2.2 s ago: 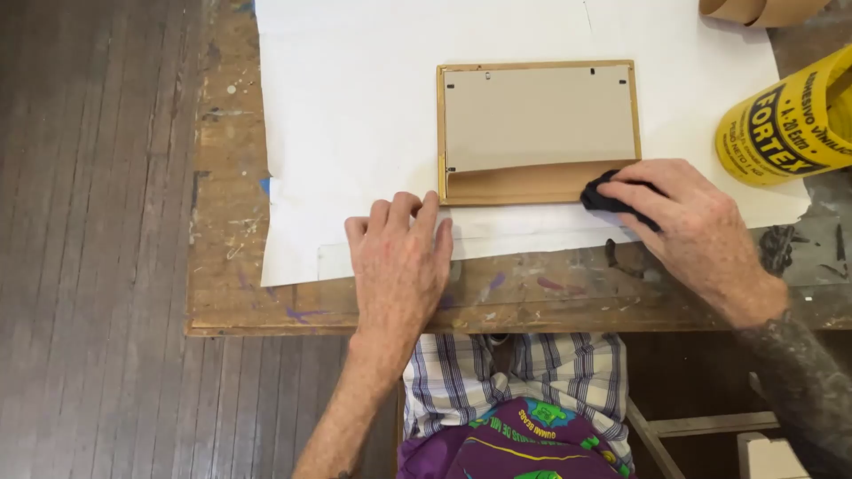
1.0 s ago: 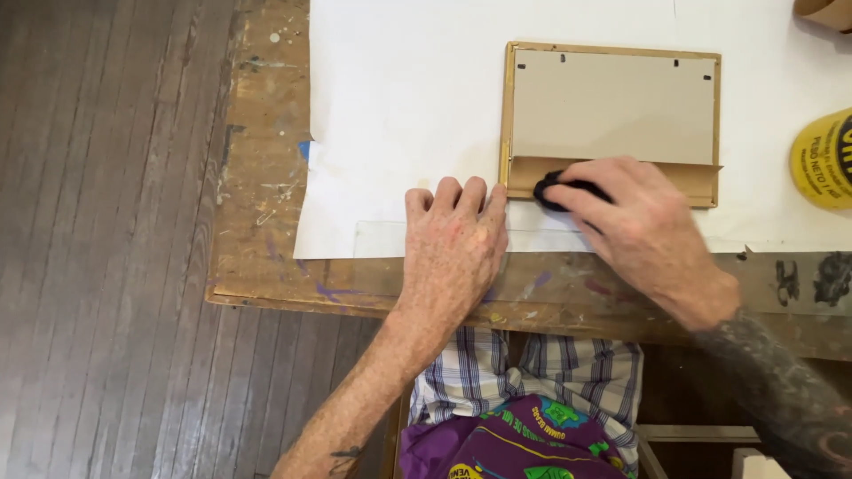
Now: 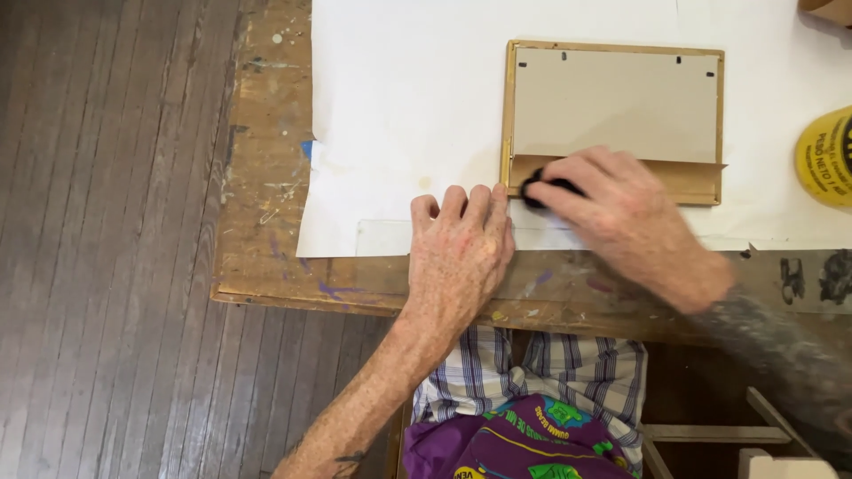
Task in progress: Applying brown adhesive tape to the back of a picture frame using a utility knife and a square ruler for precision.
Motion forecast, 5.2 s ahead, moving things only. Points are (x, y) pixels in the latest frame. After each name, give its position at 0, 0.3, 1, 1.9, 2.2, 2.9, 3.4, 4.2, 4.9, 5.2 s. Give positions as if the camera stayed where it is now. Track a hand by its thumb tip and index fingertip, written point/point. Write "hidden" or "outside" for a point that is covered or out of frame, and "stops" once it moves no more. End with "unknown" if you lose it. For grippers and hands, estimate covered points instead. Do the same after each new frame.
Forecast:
black cloth: (543, 190) (553, 192) (728, 194) (607, 180) (675, 172) (705, 174) (661, 168) (695, 189) (688, 201) (519, 195)
left hand: (500, 211)/(496, 190) (508, 218)/(496, 189) (512, 223)/(503, 186) (504, 221)/(495, 183) (508, 221)/(498, 183) (506, 219)/(496, 186) (503, 223)/(498, 187) (505, 224)/(497, 182) (504, 223)/(495, 184) (499, 217)/(497, 182)
right hand: (548, 207)/(533, 187) (557, 206)/(546, 188) (720, 217)/(723, 183) (610, 205)/(603, 175) (673, 191)/(673, 160) (707, 191)/(705, 161) (654, 200)/(637, 177) (684, 224)/(679, 192) (688, 222)/(684, 186) (544, 207)/(517, 181)

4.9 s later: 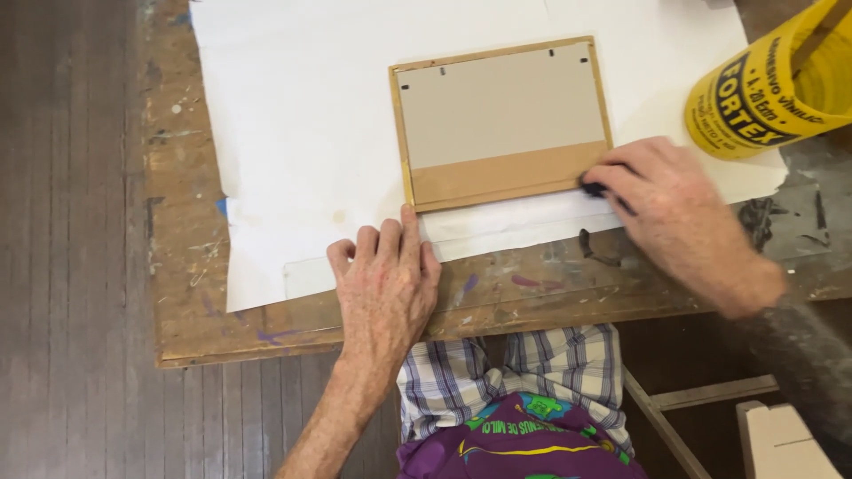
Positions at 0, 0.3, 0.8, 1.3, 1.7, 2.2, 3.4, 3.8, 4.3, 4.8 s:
black cloth: (595, 186) (432, 212) (685, 181) (675, 70) outside stops
small wooden picture frame: (503, 124) (503, 124) (503, 124) (503, 124) (509, 126) (559, 21) (497, 130) (494, 136) (496, 134) (506, 134)
left hand: (424, 241)/(406, 207) (417, 237)/(406, 205) (422, 234)/(410, 217) (549, 272)/(560, 233) (549, 215)/(535, 217) (445, 78)/(421, 20) (562, 123)/(583, 84) (535, 118)/(550, 85) (468, 140)/(443, 107) (443, 163)/(400, 114)
right hand: (601, 206)/(590, 172) (463, 217)/(429, 199) (677, 193)/(694, 123) outside (508, 63)/(489, 38) (600, 167)/(629, 83) (614, 167)/(616, 132) (626, 130)/(616, 104) (607, 115)/(581, 92) (599, 119)/(587, 84)

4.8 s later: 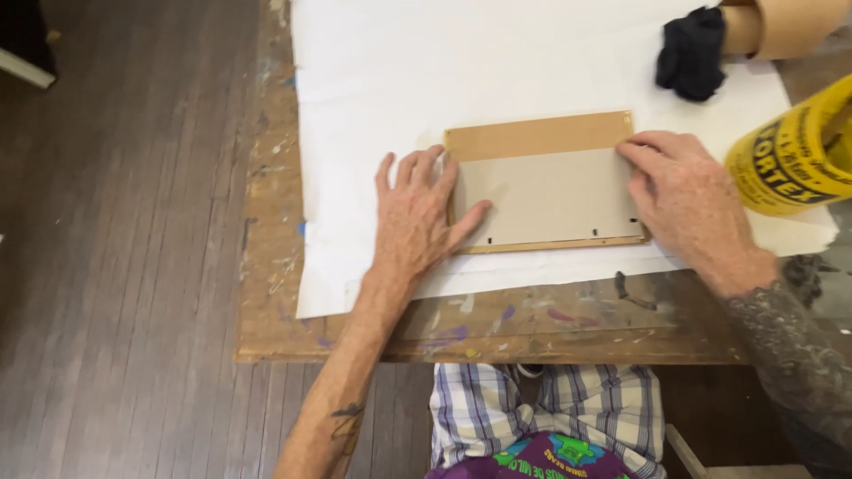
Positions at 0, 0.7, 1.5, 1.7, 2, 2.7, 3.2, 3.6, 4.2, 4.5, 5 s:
roll of brown tape: (772, 27) (806, 24) outside outside (667, 196) (728, 292) (719, 359) (739, 343) (772, 304) (731, 253) (691, 215)
left hand: (487, 205)/(453, 162) (732, 37)/outside outside (779, 2)/outside (666, 230)/(644, 188) (756, 338)/(832, 327) (543, 364)/(561, 334) (507, 307)/(506, 293) (475, 285)/(486, 256) (471, 262)/(479, 228) (461, 245)/(475, 217)
right hand: (632, 174)/(622, 143) (710, 355)/(686, 323) (749, 328)/(744, 276) (745, 238)/(785, 189) (675, 236)/(678, 194) (773, 277)/(734, 232) (745, 385)/(717, 281) (758, 292)/(683, 278) (794, 360)/(722, 248) (709, 291)/(710, 224) (695, 255)/(714, 184)

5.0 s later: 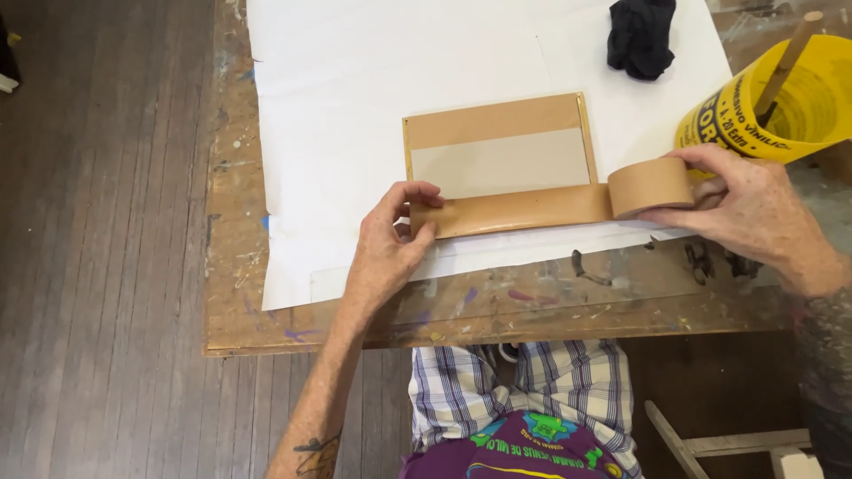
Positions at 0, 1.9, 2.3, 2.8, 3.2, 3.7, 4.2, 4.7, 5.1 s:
roll of brown tape: (651, 188) (669, 174) (680, 154) (662, 148) hidden hidden hidden (631, 184) (631, 184)
left hand: (426, 227)/(438, 198) (444, 229)/(439, 218) (440, 228)/(434, 215) (436, 232)/(432, 220) (431, 224)/(426, 214) (422, 219)/(421, 217) (558, 208)/(564, 202) (547, 216)/(573, 194) (550, 220)/(575, 199)
right hand: (658, 228)/(674, 157) (689, 212)/(699, 142) (610, 210)/(581, 183) (588, 208)/(593, 187) (585, 206)/(589, 181) (585, 211)/(583, 185) (582, 203)/(592, 187) (591, 187)/(603, 176) (598, 181)/(603, 181)

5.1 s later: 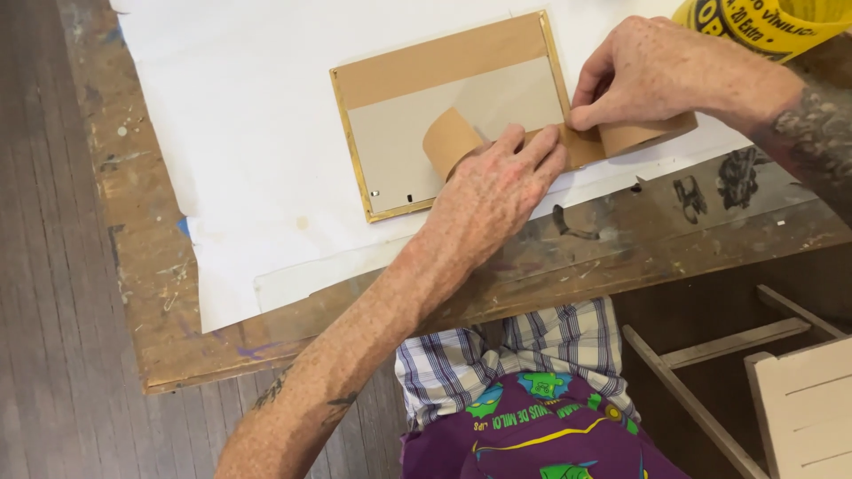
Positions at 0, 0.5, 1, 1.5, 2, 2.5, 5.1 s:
roll of brown tape: (648, 130) (648, 130) (648, 130) (656, 108) (735, 98) (705, 129) outside
left hand: (525, 176)/(552, 147) (531, 172)/(549, 154) (532, 173)/(553, 145) (576, 164)/(550, 144) (602, 183)/(600, 144) (653, 292)/(624, 221) (628, 255)/(630, 230)
right hand: (577, 122)/(581, 121) (574, 123)/(589, 128) (585, 134)/(590, 131) (610, 150)/(645, 61) (669, 118)/(685, 49) (642, 154)/(674, 78) unknown

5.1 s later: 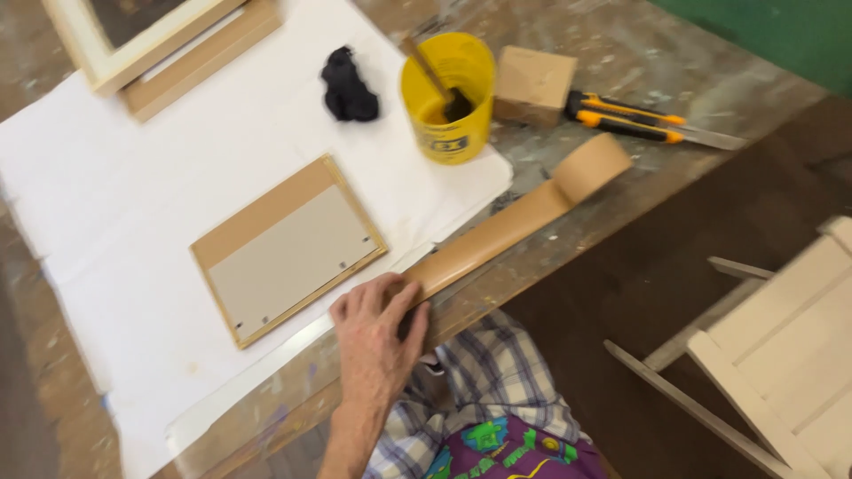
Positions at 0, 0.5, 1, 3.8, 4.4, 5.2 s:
green set square: hidden (627, 315) (489, 307) (449, 291) stops
orange and black utility knife: (636, 121) (636, 121) (636, 121) (643, 270) (543, 301) (535, 310)
left hand: (424, 306)/(416, 286) (403, 295)/(407, 279) (400, 303)/(403, 277) (486, 364)/(454, 261) stops

